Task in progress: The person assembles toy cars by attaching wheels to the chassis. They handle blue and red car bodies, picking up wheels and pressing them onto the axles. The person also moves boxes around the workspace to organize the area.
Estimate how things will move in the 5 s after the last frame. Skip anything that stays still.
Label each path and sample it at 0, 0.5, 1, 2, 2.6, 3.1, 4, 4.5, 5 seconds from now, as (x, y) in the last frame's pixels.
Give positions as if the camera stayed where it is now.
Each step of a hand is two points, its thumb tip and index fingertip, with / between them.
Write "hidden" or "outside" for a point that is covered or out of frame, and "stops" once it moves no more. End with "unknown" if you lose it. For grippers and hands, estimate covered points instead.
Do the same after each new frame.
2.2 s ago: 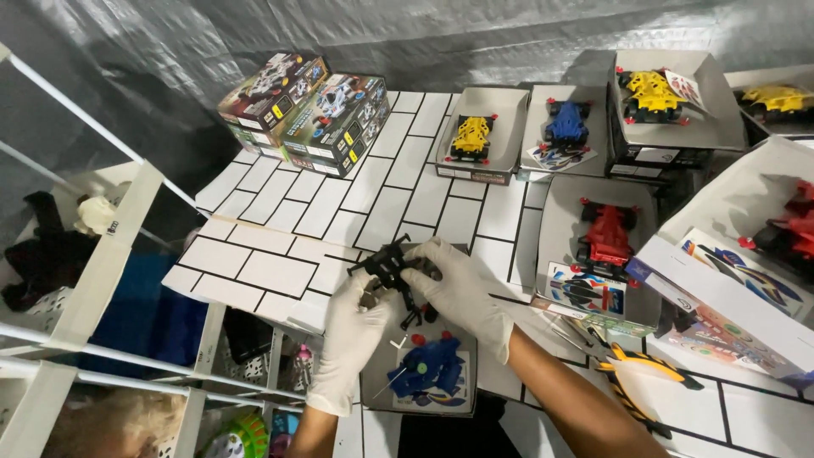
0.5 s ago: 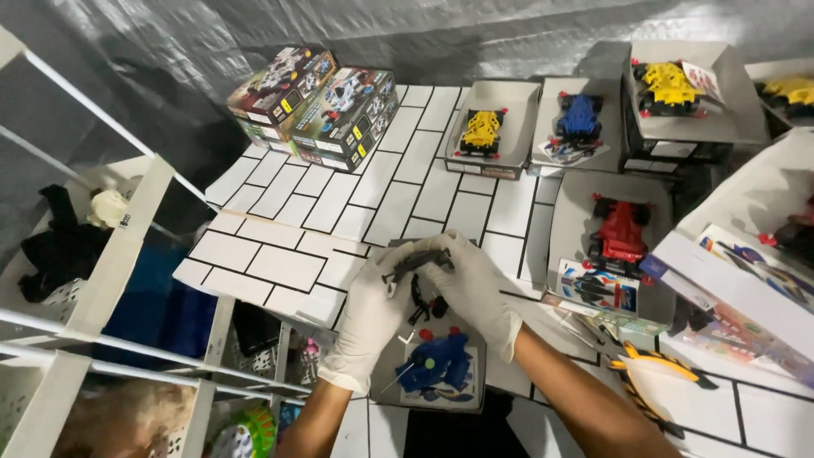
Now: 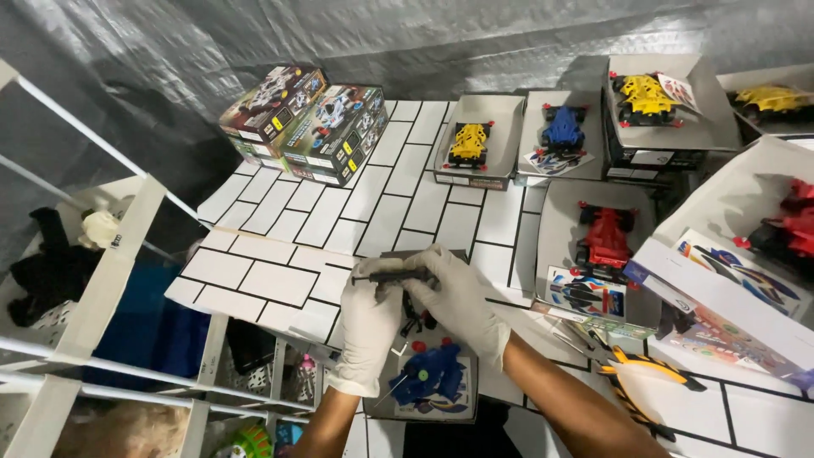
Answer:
bare black toy car chassis: (397, 276) (400, 305) (408, 328) (392, 319) stops
yellow and black pliers: (627, 377) (627, 377) (627, 377) (601, 364) (528, 396) (409, 403) (427, 407) (556, 376) (484, 403)
small silver toy motor: hidden hidden hidden (392, 329) (401, 358) (391, 365) hidden hidden hidden
left hand: (395, 274)/(399, 262) (392, 313)/(385, 288) (390, 310)/(390, 286) (391, 336)/(391, 317) (393, 365)/(397, 343) (389, 376)/(388, 354) (406, 340)/(426, 344) (407, 323)/(390, 311) (403, 333)/(388, 334)
right hand: (406, 283)/(407, 269) (434, 260)/(424, 240) (398, 292)/(387, 262) (598, 386)/(608, 377) (541, 412)/(553, 409) (451, 408)/(458, 403) (452, 418)/(467, 407) (562, 396)/(580, 381) (450, 363)/(448, 350)

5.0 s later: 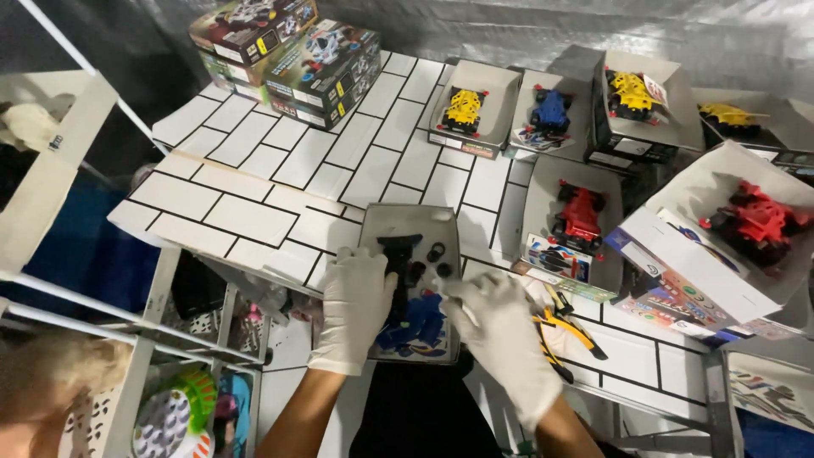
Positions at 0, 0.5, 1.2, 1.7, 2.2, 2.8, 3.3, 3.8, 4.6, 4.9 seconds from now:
grey box tray with blue car parts: (407, 282) (407, 282) (403, 286) (410, 281) (409, 280) (410, 283) (395, 256) (373, 338) (387, 329) (378, 318)
dark printed toy car box lid: hidden hidden hidden hidden hidden hidden hidden (406, 224) (406, 185) (386, 213)
left hand: (395, 274)/(379, 274) (374, 280)/(372, 281) (359, 288)/(349, 271) (372, 291)/(354, 255) (364, 285)/(353, 253) (367, 279)/(354, 247) (342, 284)/(328, 231) (289, 357)/(297, 321) (319, 339)/(321, 310) (308, 324)/(314, 301)
right hand: (447, 302)/(444, 290) (400, 284)/(394, 281) (446, 259)/(441, 244) (455, 219)/(444, 198) (437, 200)/(438, 204) (421, 199)/(414, 198) (425, 140)/(419, 149) (430, 206)/(430, 206) (459, 163)/(457, 134) (440, 230)/(432, 172)

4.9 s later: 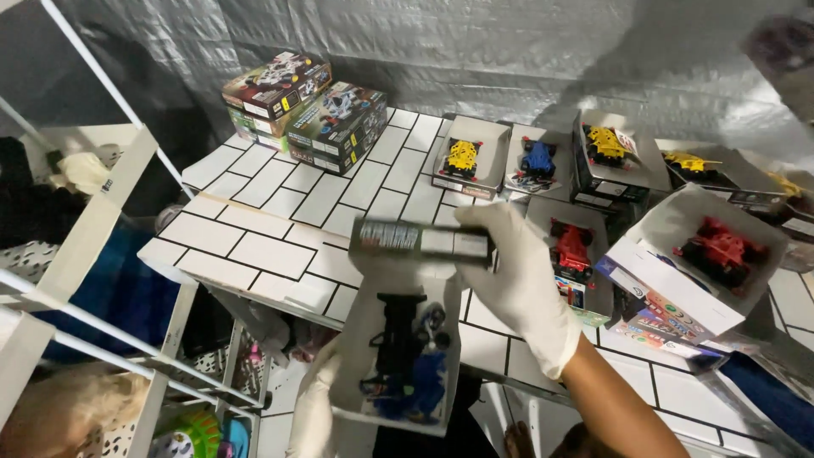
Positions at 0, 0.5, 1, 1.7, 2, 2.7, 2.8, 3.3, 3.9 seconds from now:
dark printed toy car box lid: (421, 249) (416, 267) (414, 276) (423, 281) (423, 277) (421, 289) (420, 290) (425, 287) (417, 285)
left hand: (337, 355)/(339, 335) (370, 297)/(376, 281) (377, 352)/(377, 299) (399, 352)/(391, 309) (419, 349)/(428, 303) (423, 354)/(435, 319) (423, 355)/(436, 323) (424, 354)/(441, 326) (419, 372)/(417, 329)
right hand: (465, 264)/(460, 216) (445, 332)/(447, 286) (446, 338)/(441, 307) (458, 335)/(476, 296) (459, 344)/(477, 301) (460, 349)/(470, 310) (461, 349)/(468, 313) (467, 349)/(476, 340) (465, 343)/(457, 315)

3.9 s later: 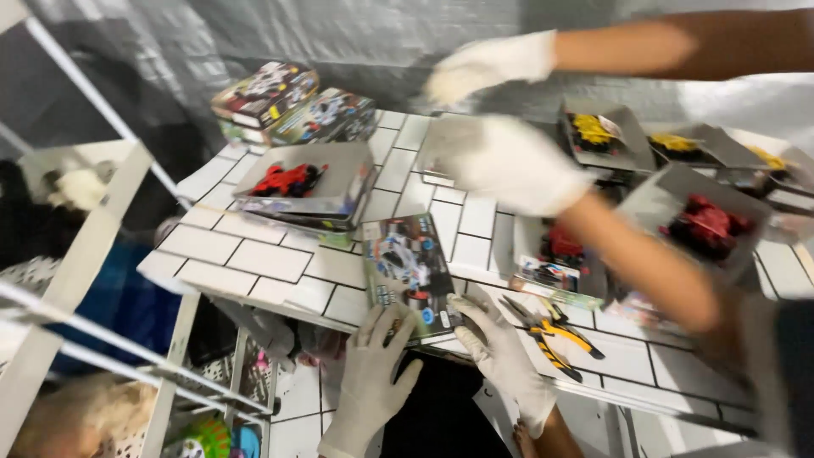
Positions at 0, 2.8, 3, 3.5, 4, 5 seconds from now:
dark printed toy car box lid: (410, 276) (318, 104) stops
plain grey cardboard box tray: hidden (429, 302) (451, 310) (444, 288) stops
red toy car body shell: hidden (460, 243) (460, 243) (460, 243) (470, 226) (422, 175)
black wheeled chassis of red car: hidden (428, 255) (428, 255) (428, 255) (470, 234) (418, 185)
left hand: (417, 361)/(412, 319) (369, 228)/(376, 242) (404, 232)/(407, 236) (440, 298)/(417, 293) (434, 281)/(429, 274) (415, 268)/(392, 251)
right hand: (460, 329)/(450, 302) (521, 323)/(498, 294) (508, 335)/(505, 309) (474, 312)/(473, 282) (455, 298)/(458, 259) (449, 269)/(446, 271)

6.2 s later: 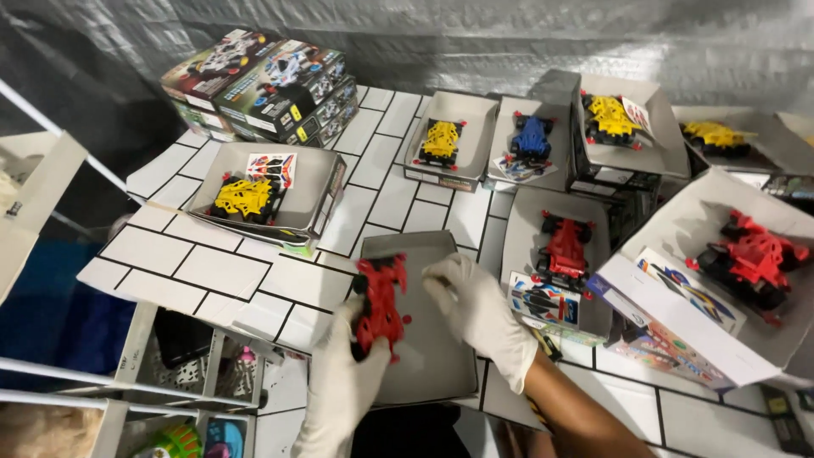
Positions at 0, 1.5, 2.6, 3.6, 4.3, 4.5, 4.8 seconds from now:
red toy car body shell: (380, 305) (484, 330) (454, 304) (400, 292) (363, 302) (392, 305) (413, 296)
black wheeled chassis of red car: (371, 310) (466, 322) (437, 307) (395, 300) (362, 308) (386, 310) (406, 302)
left hand: (376, 339)/(369, 300) (414, 354)/(399, 342) (389, 337)/(382, 313) (388, 304)/(363, 279) (386, 312)/(336, 272) (403, 315)/(357, 274) (401, 302)/(365, 276)
right hand: (428, 284)/(426, 281) (433, 280)/(430, 289) (435, 279)/(427, 270) (414, 302)/(416, 294) (412, 309)/(416, 296) (414, 305)/(413, 298) (426, 301)/(422, 301)

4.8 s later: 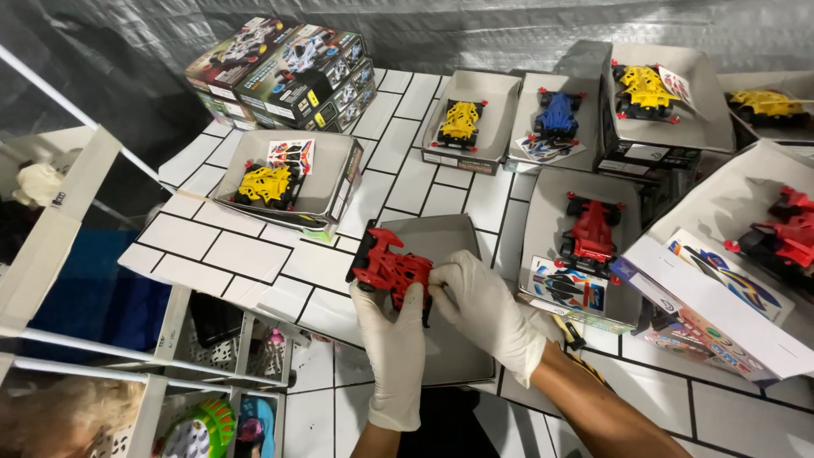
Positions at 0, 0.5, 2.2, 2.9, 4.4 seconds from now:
red toy car body shell: (393, 268) (367, 274) (404, 265) hidden (382, 295)
black wheeled chassis of red car: (390, 276) (367, 282) (355, 279) (402, 314) (378, 284)
left hand: (413, 285)/(377, 259) (390, 291)/(348, 256) (297, 288)/(335, 254) (388, 304)/(395, 296) (402, 309)/(391, 281)
right hand: (440, 285)/(437, 285) (430, 292)/(432, 271) (409, 320)/(425, 249) (412, 301)/(418, 292) (420, 299)/(416, 288)

